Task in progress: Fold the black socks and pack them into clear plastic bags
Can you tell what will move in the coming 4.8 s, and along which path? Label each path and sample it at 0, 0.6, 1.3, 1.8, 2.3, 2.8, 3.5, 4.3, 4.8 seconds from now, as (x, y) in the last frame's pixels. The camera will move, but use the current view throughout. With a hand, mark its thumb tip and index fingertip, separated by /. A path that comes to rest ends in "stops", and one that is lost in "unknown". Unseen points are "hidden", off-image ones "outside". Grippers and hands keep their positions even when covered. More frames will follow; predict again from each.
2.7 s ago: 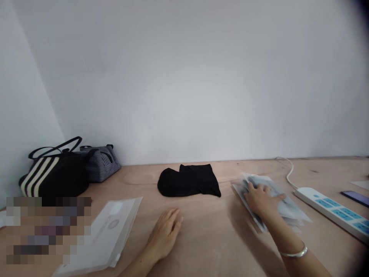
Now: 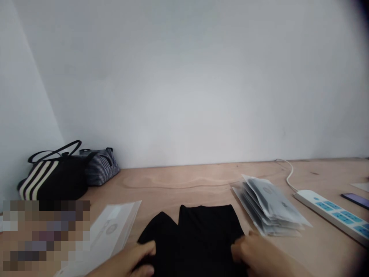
black fabric garment (sock): (193, 242) (190, 225) (191, 226) (189, 217) (200, 215) (190, 214) (193, 214) (188, 217) (197, 229)
left hand: (152, 257)/(157, 251) (175, 216)/(177, 203) (153, 232)/(153, 209) (165, 210)/(160, 198) (197, 240)/(193, 209) (180, 255)/(164, 214) (189, 225)/(192, 214) (179, 245)/(181, 223) (173, 209)/(176, 208)
right hand: (248, 255)/(239, 259) (208, 214)/(204, 205) (182, 236)/(183, 213) (192, 216)/(190, 200) (222, 214)/(224, 195) (180, 210)/(182, 188) (203, 237)/(196, 221) (210, 233)/(198, 220) (208, 212)/(205, 204)

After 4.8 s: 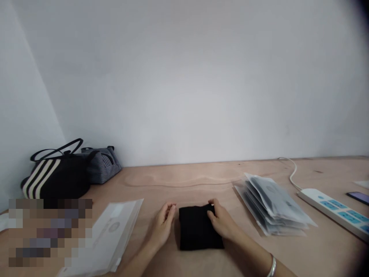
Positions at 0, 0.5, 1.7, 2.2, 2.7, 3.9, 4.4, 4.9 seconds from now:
black fabric garment (sock): (199, 228) (197, 226) (209, 215) (206, 220) (205, 224) (194, 229) stops
clear zip bag with logo: (107, 237) (107, 237) (176, 233) (176, 233) (176, 231) (187, 211) (189, 212) (190, 214)
left hand: (175, 207)/(178, 206) (191, 236)/(192, 213) (190, 218)/(192, 225) (189, 219)/(192, 224) (190, 213)/(194, 217) (191, 242)/(198, 222) (186, 234)/(194, 222) (181, 233)/(194, 228)
right hand: (210, 210)/(207, 203) (198, 241)/(191, 217) (208, 217)/(202, 202) (200, 219)/(193, 206) (193, 236)/(186, 215) (200, 238)/(195, 218) (208, 238)/(197, 220) (209, 231)/(201, 227)

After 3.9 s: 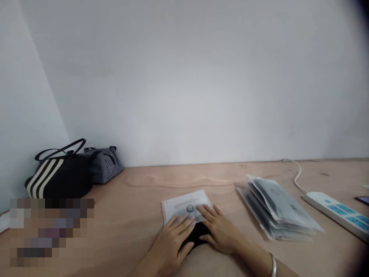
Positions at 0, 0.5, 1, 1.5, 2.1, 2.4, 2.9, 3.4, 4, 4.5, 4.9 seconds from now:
black fabric garment (sock): (195, 231) (196, 232) (195, 230) (195, 220) (196, 218) (195, 217) (196, 218) (195, 219) (195, 218) (240, 176) (270, 192)
clear zip bag with logo: (188, 213) (190, 214) (191, 215) (193, 216) (195, 216) (195, 216) (195, 218) (194, 218) (195, 217) (239, 176) (270, 192)
left hand: (192, 245)/(199, 224) (186, 236)/(195, 224) (182, 235)/(195, 230) (179, 229)/(185, 224) (160, 235)/(168, 237) (165, 235)/(167, 243) (170, 239)/(178, 227) (192, 225)/(192, 206) (182, 232)/(194, 219) (178, 224)/(175, 208) (180, 224)/(178, 212)
right hand: (201, 240)/(196, 220) (209, 241)/(198, 221) (210, 233)/(202, 230) (214, 229)/(209, 224) (166, 241)/(166, 237) (183, 242)/(185, 245) (221, 241)/(218, 232) (200, 240)/(193, 207) (206, 240)/(192, 212) (239, 190)/(228, 173) (244, 190)/(245, 181)

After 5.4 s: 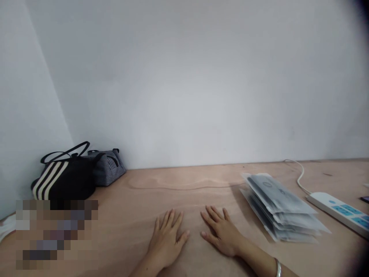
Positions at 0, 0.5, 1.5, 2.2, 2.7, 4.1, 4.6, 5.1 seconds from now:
black fabric garment (sock): (275, 194) (275, 194) (275, 194) (169, 238) (170, 238) (170, 243) (170, 243) (177, 237)
clear zip bag with logo: (275, 193) (275, 193) (275, 194) (171, 238) (173, 238) (172, 242) (172, 242) (170, 238)
left hand: (189, 232)/(183, 213) (188, 232)/(182, 213) (186, 229)/(183, 214) (190, 231)/(188, 212) (189, 228)/(187, 209) (188, 226)/(190, 213) (188, 226)/(189, 212) (180, 217)/(184, 207)

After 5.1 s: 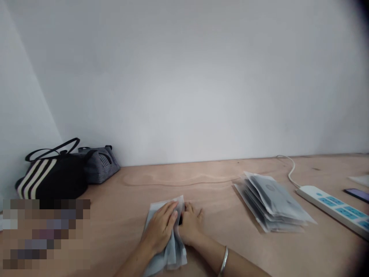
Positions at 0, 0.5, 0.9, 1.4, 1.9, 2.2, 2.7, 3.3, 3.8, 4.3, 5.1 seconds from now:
black fabric garment (sock): (172, 232) (211, 211) (209, 207) (209, 200) (210, 198) (209, 200) (196, 203) (188, 204) (185, 204) (188, 204) (195, 232)
clear zip bag with logo: (164, 234) (166, 236) (154, 236) (115, 238) (112, 241) stops
left hand: (175, 213)/(179, 203) (179, 223)/(180, 211) (179, 226)/(176, 210) (141, 225)/(141, 209) (220, 216)/(220, 205) (197, 204)/(201, 197) (192, 220)/(195, 207) (169, 216)/(160, 209) (177, 209)/(170, 199) (171, 191)/(169, 188) (165, 247)/(176, 238)
right hand: (174, 218)/(176, 216) (215, 204)/(218, 199) (201, 219)/(202, 201) (204, 209)/(205, 193) (227, 200)/(220, 192) (225, 203)/(217, 193) (215, 204)/(207, 197) unknown

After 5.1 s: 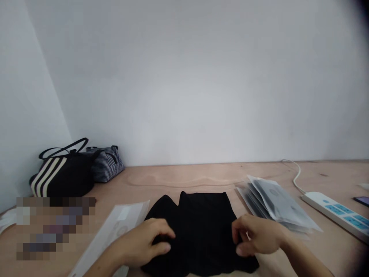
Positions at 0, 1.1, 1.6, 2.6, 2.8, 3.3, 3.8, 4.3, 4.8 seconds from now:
clear bag packed with gray fabric: (277, 199) (272, 196) (235, 192) (179, 237) (175, 236) (175, 238) (175, 237) (174, 239) (174, 241)
right hand: (239, 248)/(234, 243) (253, 188)/(253, 183) (230, 195)/(222, 188) (206, 235)/(203, 210) (207, 235)/(204, 211) (190, 204)/(190, 207) (189, 208)/(189, 216) (195, 236)/(196, 243) (197, 266)/(200, 273)

